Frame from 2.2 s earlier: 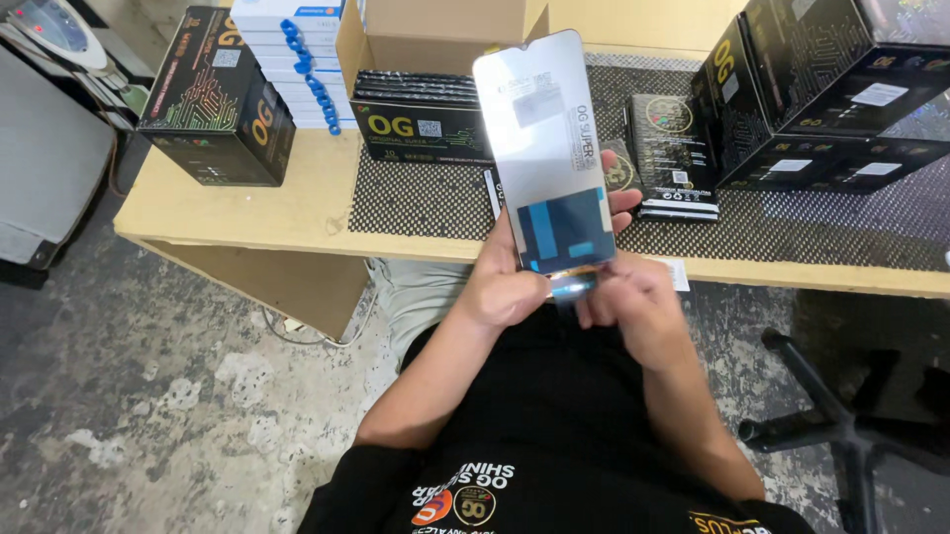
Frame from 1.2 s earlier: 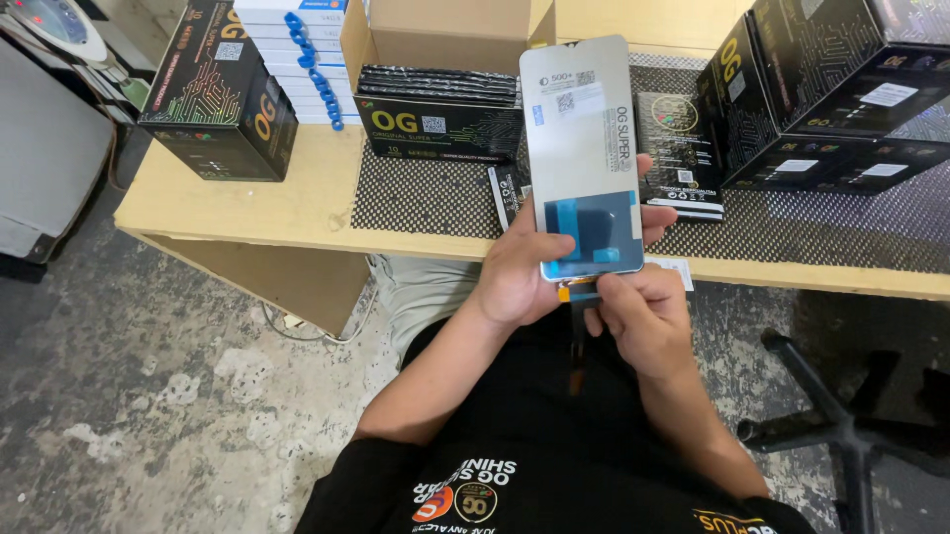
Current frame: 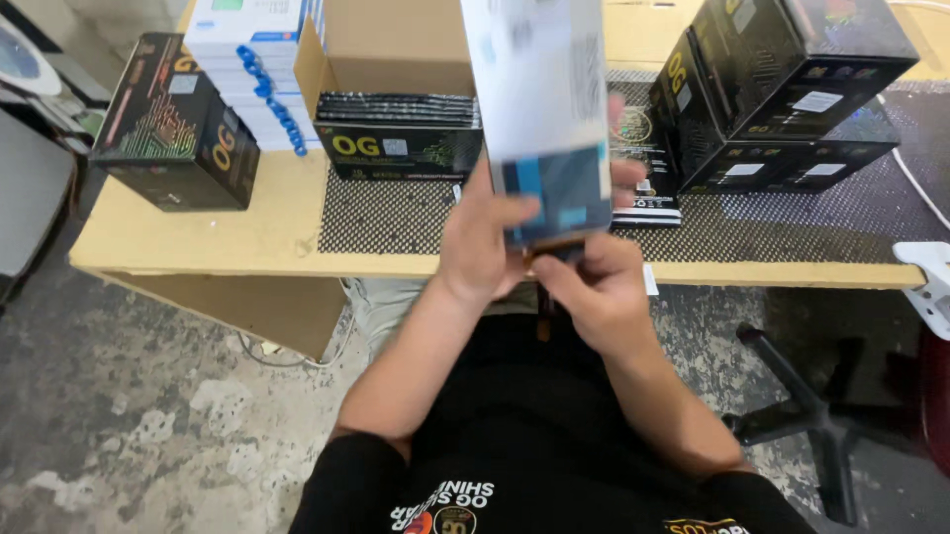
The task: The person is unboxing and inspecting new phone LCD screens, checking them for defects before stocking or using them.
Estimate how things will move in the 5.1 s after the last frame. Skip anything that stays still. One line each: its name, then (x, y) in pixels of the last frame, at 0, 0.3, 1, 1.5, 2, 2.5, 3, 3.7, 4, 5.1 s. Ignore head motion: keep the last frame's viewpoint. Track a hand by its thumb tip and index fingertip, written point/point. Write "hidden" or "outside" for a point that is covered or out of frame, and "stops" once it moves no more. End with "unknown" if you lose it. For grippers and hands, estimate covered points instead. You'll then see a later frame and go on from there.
phone LCD screen with flex cable: (540, 101) (551, 28) (573, 5) (565, 18) (562, 11) (559, 10) (569, 69) (556, 153) (565, 155) (593, 185)
small white barcode sticker: (647, 280) (647, 280) (647, 280) (647, 280) (647, 280) (647, 280) (647, 280) (647, 280) (647, 280) (675, 232)
left hand: (545, 197)/(599, 95) (528, 101)/(583, 23) (536, 123)/(633, 16) (532, 112)/(608, 31) (543, 100)/(606, 4) (540, 100)/(603, 2) (542, 154)/(604, 84) (550, 277)/(585, 179) (547, 283)/(592, 176) (563, 308)/(614, 235)
right hand: (542, 260)/(553, 280) (541, 221)/(545, 232) (548, 318)/(569, 278) (553, 333)/(559, 297) (541, 302)/(546, 281) (544, 294)/(545, 277) (589, 220)/(581, 209) (688, 252)/(681, 259) (671, 299)/(677, 333) (680, 249)/(696, 243)

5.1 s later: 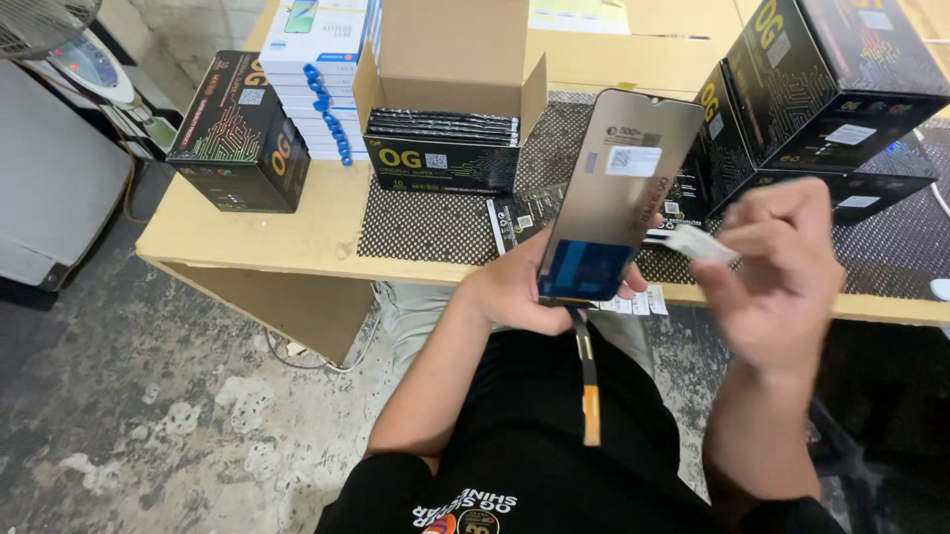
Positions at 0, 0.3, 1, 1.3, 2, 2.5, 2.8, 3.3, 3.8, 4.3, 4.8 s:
phone LCD screen with flex cable: (619, 196) (618, 196) (615, 191) (608, 189) (614, 198) (580, 154) (670, 155) (751, 152) (774, 142) (726, 151) (726, 153)
black OG packaging sleeve: (525, 220) (525, 220) (525, 220) (525, 220) (525, 220) (525, 220) (525, 220) (591, 198) (627, 210) (648, 196) (653, 192)
small white barcode sticker: (698, 245) (611, 223) (597, 214) (597, 206) (588, 213) (571, 166) hidden hidden hidden hidden hidden
left hand: (584, 313)/(637, 244) (581, 318)/(601, 264) (586, 309)/(610, 220) (584, 305)/(607, 224) (592, 307)/(622, 241) (578, 235)/(595, 166) (611, 242)/(642, 154) (605, 240)/(605, 143) (642, 253)/(662, 144) (670, 228)/(672, 114) (671, 226)/(672, 111)
right hand: (701, 259)/(718, 255) (599, 228)/(632, 229) (587, 198)/(629, 226) (578, 202)/(636, 216) (607, 200)/(656, 147) (608, 226)/(634, 163) (642, 199)/(638, 181) (741, 191)/(750, 176) (756, 176)/(761, 175) (724, 187)/(714, 189) (722, 190)/(707, 194)

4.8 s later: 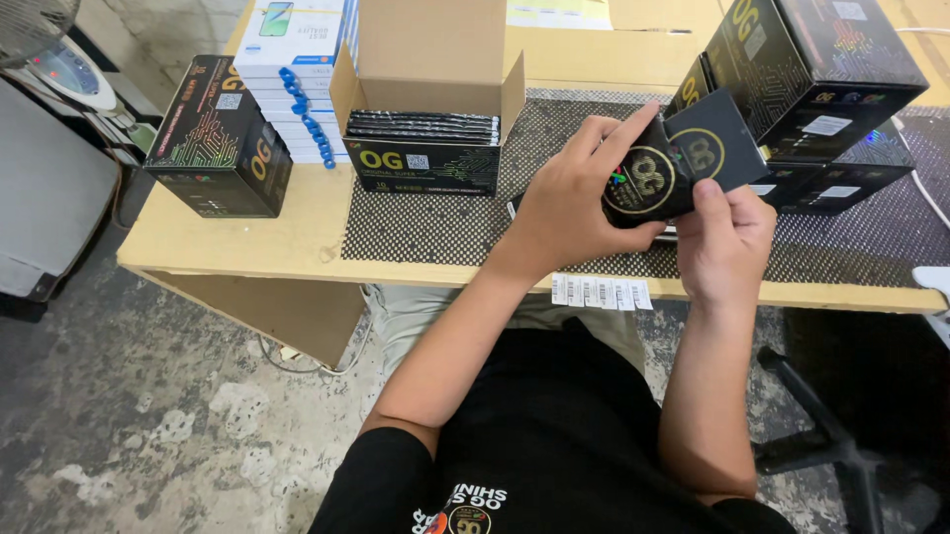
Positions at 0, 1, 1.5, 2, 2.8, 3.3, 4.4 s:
phone LCD screen with flex cable: (710, 147) hidden hidden hidden hidden (652, 161) hidden
black OG packaging sleeve: (620, 190) (628, 157) (646, 143) (581, 164) (562, 263) (562, 247) (644, 165)
left hand: (657, 221)/(654, 106) (667, 183)/(601, 74) (620, 194)/(608, 121) (639, 189)/(578, 101) (550, 316)/(646, 247) (537, 262)/(642, 240) (646, 215)/(621, 150)
right hand: (707, 185)/(692, 188) (596, 263)/(610, 218) (690, 206)/(704, 167) (597, 267)/(611, 223) (710, 262)/(668, 229) (731, 172)/(693, 154) (677, 212)/(689, 188)

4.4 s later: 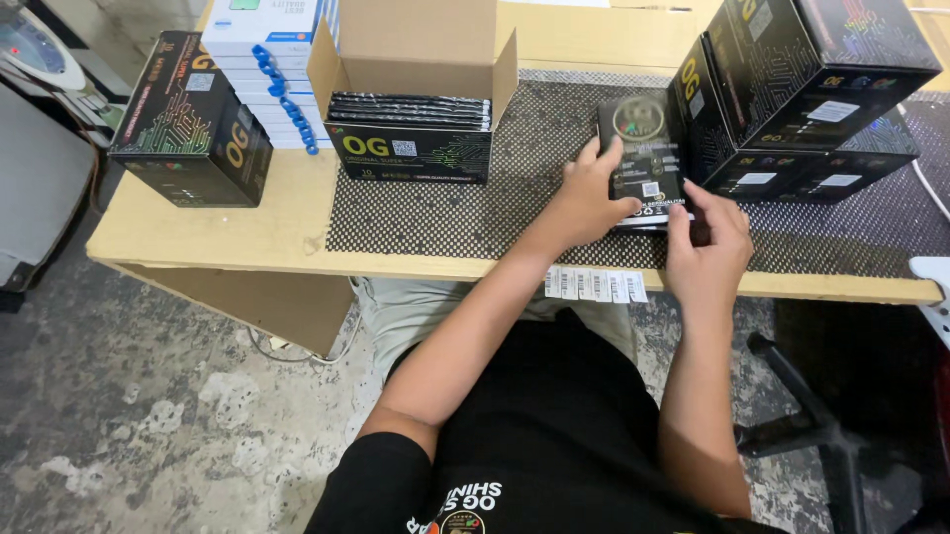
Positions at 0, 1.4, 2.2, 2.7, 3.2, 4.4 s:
black OG packaging sleeve: hidden hidden hidden (383, 96) hidden (560, 184)
left hand: (641, 206)/(617, 138) (618, 233)/(616, 194) (453, 186)/(406, 121) (459, 188)/(404, 119) (465, 190)/(406, 118) (540, 245)/(492, 144)
right hand: (673, 204)/(686, 180) (664, 232)/(693, 186) (426, 97)/(404, 84) (418, 98)/(408, 83) unknown

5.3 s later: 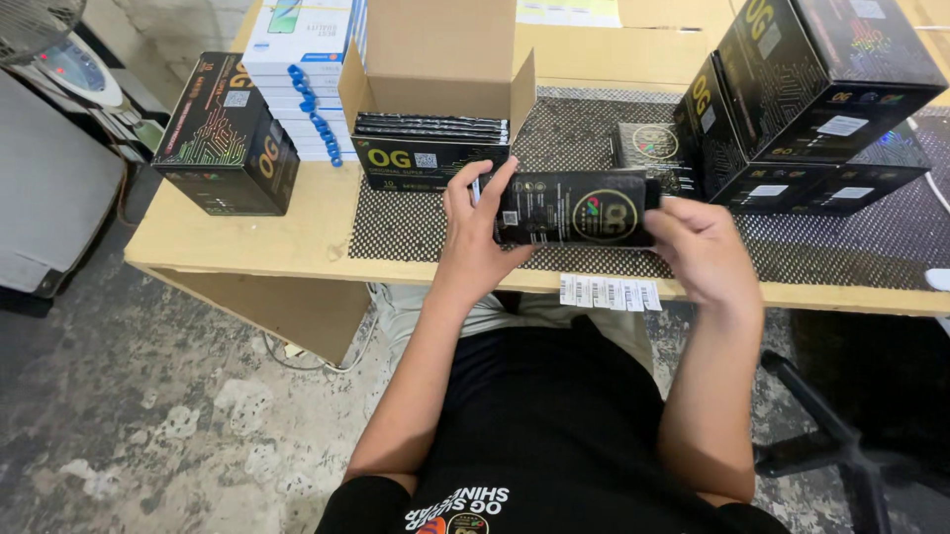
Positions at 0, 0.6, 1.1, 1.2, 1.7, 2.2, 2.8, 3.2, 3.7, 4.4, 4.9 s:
black OG packaging sleeve: (567, 209) (561, 199) (542, 226) (537, 226) (499, 229) stops
phone LCD screen with flex cable: (653, 205) (790, 178) (744, 199) (733, 203) (635, 252) (599, 218) (593, 217) (592, 218) (581, 196) (581, 198) (637, 228)
clear printed protective film: hidden (790, 178) (744, 199) (733, 203) (635, 252) (599, 218) (589, 219) (588, 223) (573, 233) (633, 325) (696, 304)
left hand: (535, 242)/(514, 160) (539, 246)/(510, 163) (535, 260)/(512, 195) (529, 256)/(516, 212) (568, 315)/(576, 312) (582, 314)/(586, 313) (579, 316)/(593, 304) (580, 326)/(591, 308) (574, 309)/(580, 291) (565, 316)/(571, 303) (576, 339)/(579, 327)
right hand: (641, 214)/(629, 203) (880, 202)/(858, 178) (843, 206)/(817, 191) (830, 206)/(800, 188) (712, 199)/(717, 227) (654, 137)/(651, 126) (633, 156)/(632, 162) (612, 212)/(613, 214) (595, 277)/(595, 277) (738, 364)/(740, 361) (812, 274)/(806, 273)

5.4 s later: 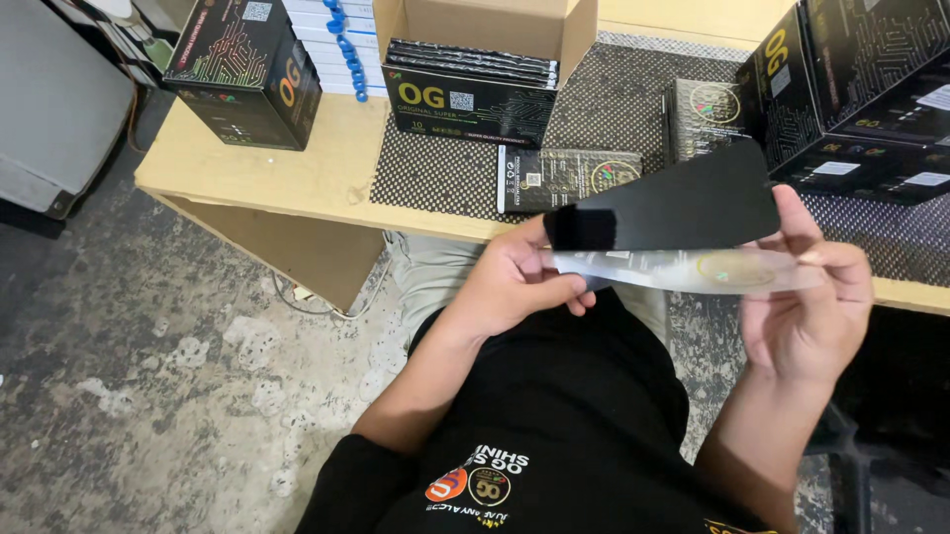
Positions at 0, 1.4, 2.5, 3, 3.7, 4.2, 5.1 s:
phone LCD screen with flex cable: (662, 208) (647, 223) (659, 238) (674, 248) (673, 251) (658, 237) (648, 233)
clear printed protective film: (686, 270) (663, 319) (665, 337) (656, 349) (636, 349) (638, 320) (648, 235)
left hand: (586, 285)/(591, 241) (551, 278)/(535, 210) (546, 291)/(534, 217) (542, 282)/(534, 213) (535, 262)/(527, 202) (541, 254)/(536, 198) (544, 247)/(544, 193)
right hand: (801, 268)/(806, 263) (745, 307)/(739, 303) (758, 325)/(753, 322) (773, 354)/(758, 352) (770, 375)/(755, 369) (763, 340)/(752, 338) (747, 290)/(753, 276)

